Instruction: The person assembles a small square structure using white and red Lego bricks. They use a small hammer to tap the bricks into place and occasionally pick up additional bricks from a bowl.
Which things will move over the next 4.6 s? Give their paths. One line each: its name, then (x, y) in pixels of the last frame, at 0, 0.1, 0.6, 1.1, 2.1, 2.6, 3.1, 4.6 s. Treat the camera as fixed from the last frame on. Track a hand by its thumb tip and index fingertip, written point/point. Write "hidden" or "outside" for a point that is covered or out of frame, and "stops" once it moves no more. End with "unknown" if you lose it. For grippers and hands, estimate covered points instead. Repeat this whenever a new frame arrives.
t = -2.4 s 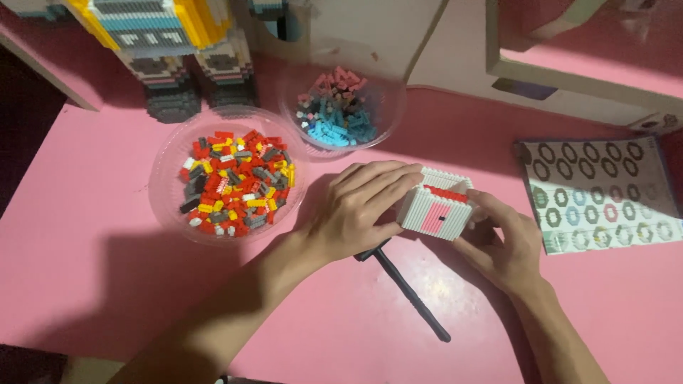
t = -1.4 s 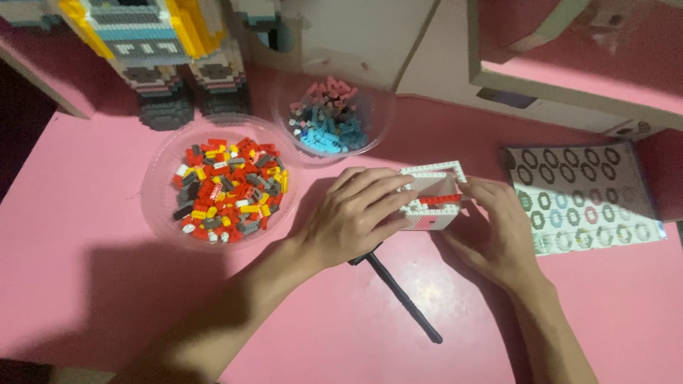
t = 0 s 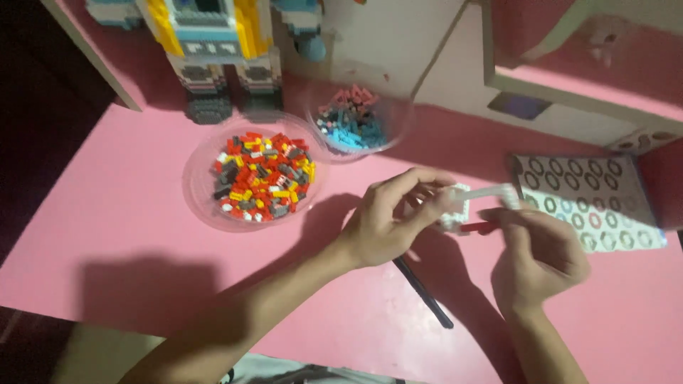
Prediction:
white brick box with pink door: (446, 208) (446, 208) (433, 184) (440, 186) stops
white and red square brick frame: (480, 208) (448, 223) (287, 277) (253, 263) (258, 273) (270, 282) (270, 280) (278, 288)
left hand: (447, 198)/(457, 184) (446, 225)/(452, 204) (276, 264)/(275, 263) (250, 254)/(248, 246) (285, 315)/(255, 238) (271, 290)/(268, 247) (259, 289)/(268, 247) (287, 300)/(290, 267)
right hand: (505, 208)/(510, 214) (476, 223)/(481, 227) (438, 207)/(432, 185) (267, 191)/(276, 181) (308, 296)/(308, 290) (300, 269)/(297, 265) (307, 291)/(308, 259) (304, 283)/(308, 266)

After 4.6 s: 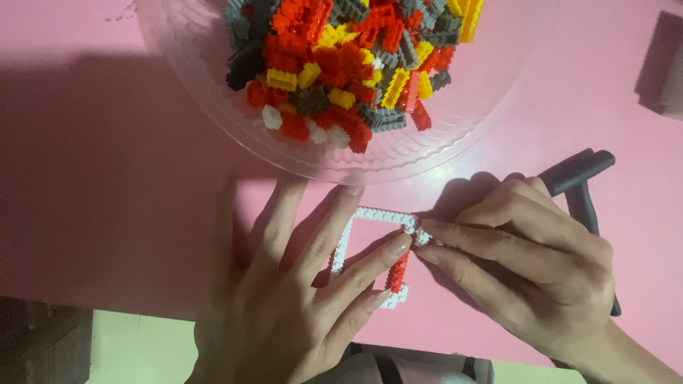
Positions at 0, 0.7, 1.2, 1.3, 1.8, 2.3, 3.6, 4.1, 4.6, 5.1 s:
white and red square brick frame: (376, 256) (376, 256) (376, 257) (376, 256) (376, 256) (369, 259) (377, 265) (377, 265) (376, 267) (377, 275)
small black hammer: (586, 219) (586, 219) (586, 219) (586, 219) (586, 219) (586, 219) (498, 250) (486, 283) (465, 270) (594, 231)
left hand: (387, 271)/(401, 229) (385, 286)/(392, 231) (397, 291)/(368, 205) (399, 290)/(368, 205) (396, 288)/(368, 206) (395, 294)/(370, 200) (392, 294)/(376, 200) (392, 293)/(375, 209) (391, 293)/(377, 200) (407, 332)/(368, 211)
right hand: (425, 256)/(431, 227) (418, 253)/(427, 226) (415, 250)/(429, 228) (416, 251)/(428, 231) (413, 253)/(428, 232) (419, 243)/(425, 234) (527, 311)/(523, 284) (519, 342)/(506, 313) (498, 328)/(493, 314) (628, 297)/(596, 272)

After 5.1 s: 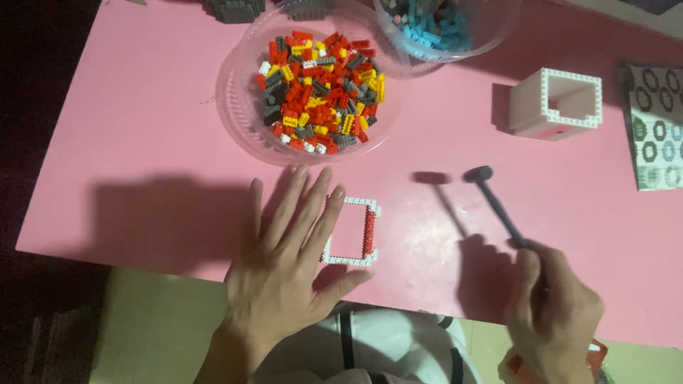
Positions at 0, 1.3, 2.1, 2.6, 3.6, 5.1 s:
white and red square brick frame: (350, 230) (470, 365) (594, 236) (588, 95) (567, 97) (577, 108)
small black hammer: (504, 218) (544, 227) stops
left hand: (375, 273)/(340, 188) (415, 361)/(425, 352) (610, 269)/(583, 247) (578, 142)/(564, 41) (555, 133)/(548, 63) (564, 142)/(558, 74)
right hand: (532, 255)/(513, 246) (461, 379)/(457, 349) (600, 277)/(585, 182) (573, 138)/(624, 49) (555, 139)/(592, 64) (568, 153)/(580, 92)

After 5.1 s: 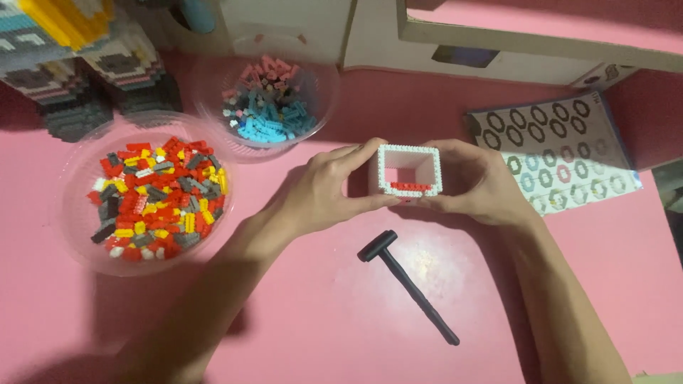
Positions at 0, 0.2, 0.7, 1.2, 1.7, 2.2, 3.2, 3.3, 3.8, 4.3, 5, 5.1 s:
white brick box with pink door: (406, 174) (398, 191) (388, 213) (397, 206) (387, 196) (385, 198) (379, 192) (378, 193) (373, 187) (362, 176) stops
white and red square brick frame: (410, 171) (401, 181) (389, 182) (400, 176) (391, 166) (388, 169) (383, 165) (381, 166) (377, 165) (372, 165) (370, 171) (372, 172)
left hand: (398, 207)/(385, 143) (390, 217)/(377, 146) (372, 204)/(380, 187) (389, 264)/(372, 166) (365, 202)/(355, 164) (370, 212)/(356, 163) (358, 202)/(356, 158) (353, 201)/(356, 158) (372, 212)/(351, 140) (362, 206)/(343, 140) stops
right hand: (419, 209)/(413, 153) (415, 222)/(410, 161) (405, 202)/(397, 193) (417, 196)/(407, 180) (404, 252)/(405, 145) (395, 223)/(402, 165) (392, 216)/(400, 163) (393, 215)/(400, 164) (381, 213)/(400, 167) (380, 211)/(394, 163) (384, 202)/(392, 139) (386, 203)/(396, 140)

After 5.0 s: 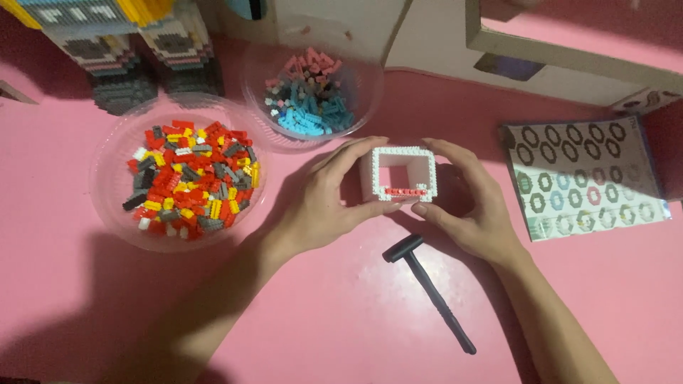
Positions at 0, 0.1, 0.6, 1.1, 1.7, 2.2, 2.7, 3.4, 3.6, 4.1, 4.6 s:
white brick box with pink door: (398, 176) (398, 176) (398, 176) (398, 176) (398, 171) (401, 171) (401, 172) (403, 173) (402, 175) (404, 179) (405, 188)
white and red square brick frame: (404, 174) (406, 175) (421, 191) (422, 196) (402, 167) (405, 168) (405, 168) (406, 170) (406, 171) (408, 173) (412, 177)
left hand: (393, 209)/(382, 141) (393, 211)/(387, 139) (417, 224)/(404, 156) (412, 221)/(401, 155) (395, 204)/(376, 140) (395, 208)/(375, 136) (394, 202)/(380, 142) (400, 205)/(379, 138) (395, 201)/(379, 143) (392, 212)/(381, 143) (395, 214)/(386, 148)
right hand: (414, 206)/(429, 144) (416, 207)/(434, 145) (422, 219)/(453, 159) (428, 227)/(459, 171) (417, 197)/(426, 141) (419, 197)/(430, 146) (417, 200)/(430, 148) (422, 204)/(426, 149) (419, 206)/(425, 148) (416, 208)/(423, 152) (423, 213)/(427, 161)

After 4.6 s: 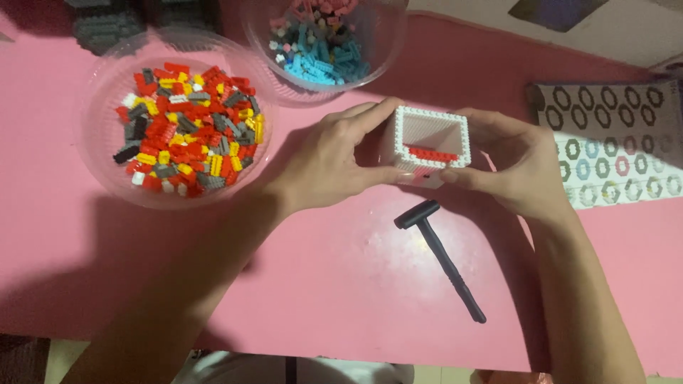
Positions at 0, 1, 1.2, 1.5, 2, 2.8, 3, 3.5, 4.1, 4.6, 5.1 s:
white brick box with pink door: (426, 147) (424, 159) (431, 160) (434, 167) (432, 174) (428, 165) (422, 151) (413, 127) stops
white and red square brick frame: (432, 137) (434, 133) (440, 134) (441, 136) (440, 142) (439, 137) (438, 144) (467, 168) (313, 294) (319, 339) (310, 341)
left hand: (412, 176)/(405, 102) (412, 172)/(417, 110) (416, 170)/(408, 91) (418, 168)/(411, 111) (429, 155)/(431, 138) (421, 170)/(406, 117) (411, 179)/(403, 109) (426, 243)/(389, 125) (313, 315)/(312, 275) (332, 310)/(325, 303) (311, 373)/(361, 346)
right hand: (442, 177)/(450, 119) (456, 150)/(445, 138) (474, 158)/(454, 134) (416, 227)/(453, 128) (425, 204)/(450, 136) (430, 215)/(449, 133) (451, 167)/(450, 156) (474, 196)/(483, 182) (355, 324)/(373, 273) (334, 367)/(362, 331) (443, 300)/(462, 287)

